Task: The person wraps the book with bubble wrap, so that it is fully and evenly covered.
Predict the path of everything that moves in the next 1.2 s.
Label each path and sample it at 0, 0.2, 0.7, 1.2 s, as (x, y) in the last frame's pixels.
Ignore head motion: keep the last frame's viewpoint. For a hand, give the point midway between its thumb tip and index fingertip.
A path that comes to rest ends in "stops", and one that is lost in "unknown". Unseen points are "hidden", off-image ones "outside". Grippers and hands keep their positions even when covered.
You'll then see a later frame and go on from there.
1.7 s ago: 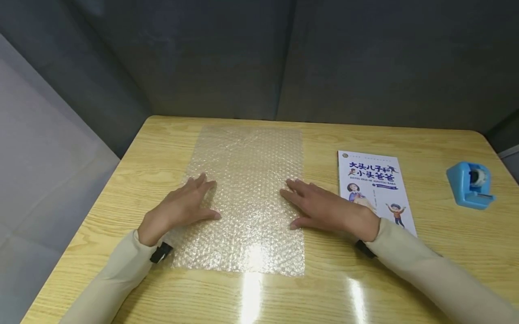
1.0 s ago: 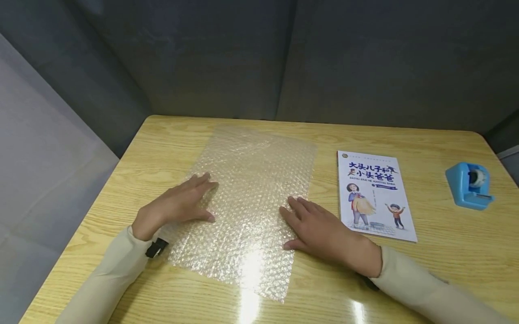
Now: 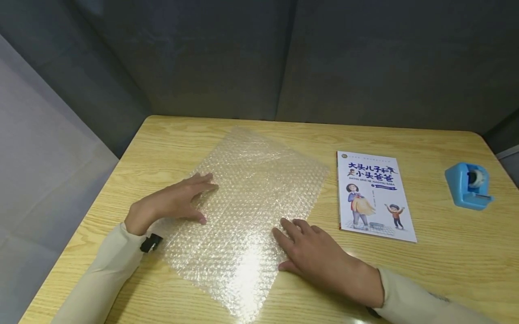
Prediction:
left hand: (220, 202) (219, 202) (224, 196) (263, 191)
right hand: (282, 245) (281, 245) (287, 240) (332, 208)

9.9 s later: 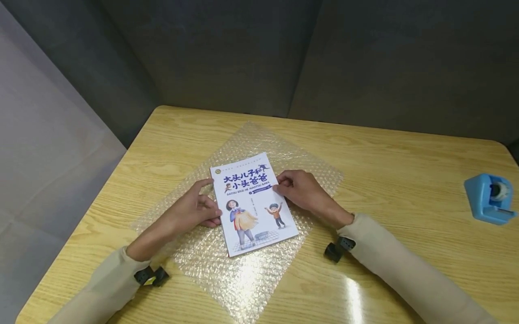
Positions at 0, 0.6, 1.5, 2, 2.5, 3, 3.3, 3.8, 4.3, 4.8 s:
right hand: (282, 186) (282, 187) (282, 188) (282, 187) (282, 186) (282, 185) (282, 185) (279, 181) (277, 192) (277, 196)

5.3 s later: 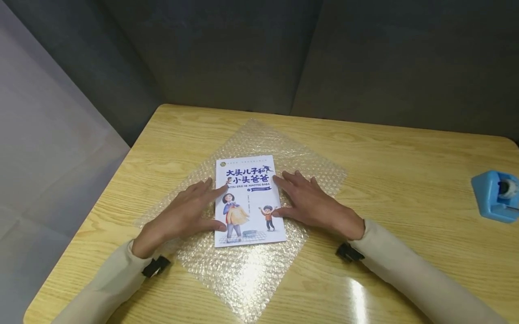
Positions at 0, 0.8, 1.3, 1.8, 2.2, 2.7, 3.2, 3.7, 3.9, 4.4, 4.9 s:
clear bubble wrap sheet: (249, 202) (267, 205) (280, 207) (291, 208) (299, 207) stops
white illustrated children's book: (248, 199) (268, 202) (281, 204) (292, 204) (298, 204) stops
left hand: (235, 205) (252, 207) (266, 208) (278, 208) (284, 207) unknown
right hand: (281, 193) (301, 198) unknown

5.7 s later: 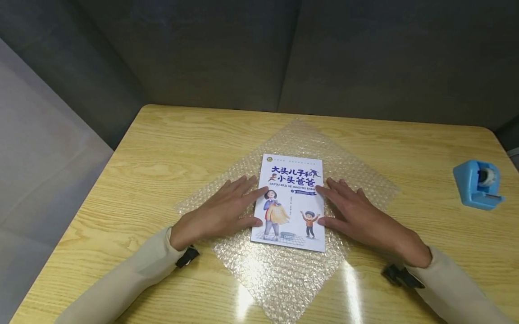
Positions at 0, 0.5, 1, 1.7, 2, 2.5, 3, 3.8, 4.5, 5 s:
left hand: (271, 204) (271, 220) (269, 242) (272, 266) (275, 270) unknown
right hand: (323, 202) (324, 203) (320, 211) (318, 218) (318, 220) (317, 222) (316, 222) (312, 228) (313, 242) (312, 226)

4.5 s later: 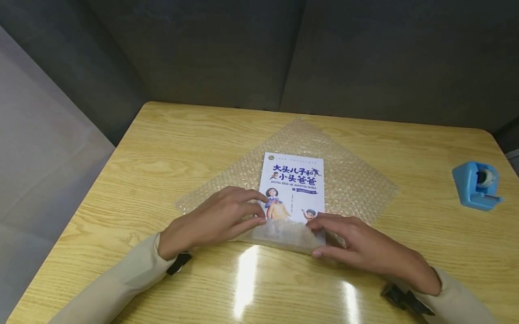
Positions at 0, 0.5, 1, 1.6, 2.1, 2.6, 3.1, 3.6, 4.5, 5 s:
left hand: (271, 221) (274, 211) (278, 206) (288, 225) (281, 223) (282, 223) (282, 224) (283, 221) (274, 226) (280, 217)
right hand: (314, 240) (313, 224) (313, 216) (313, 214) (311, 212) (309, 201) stops

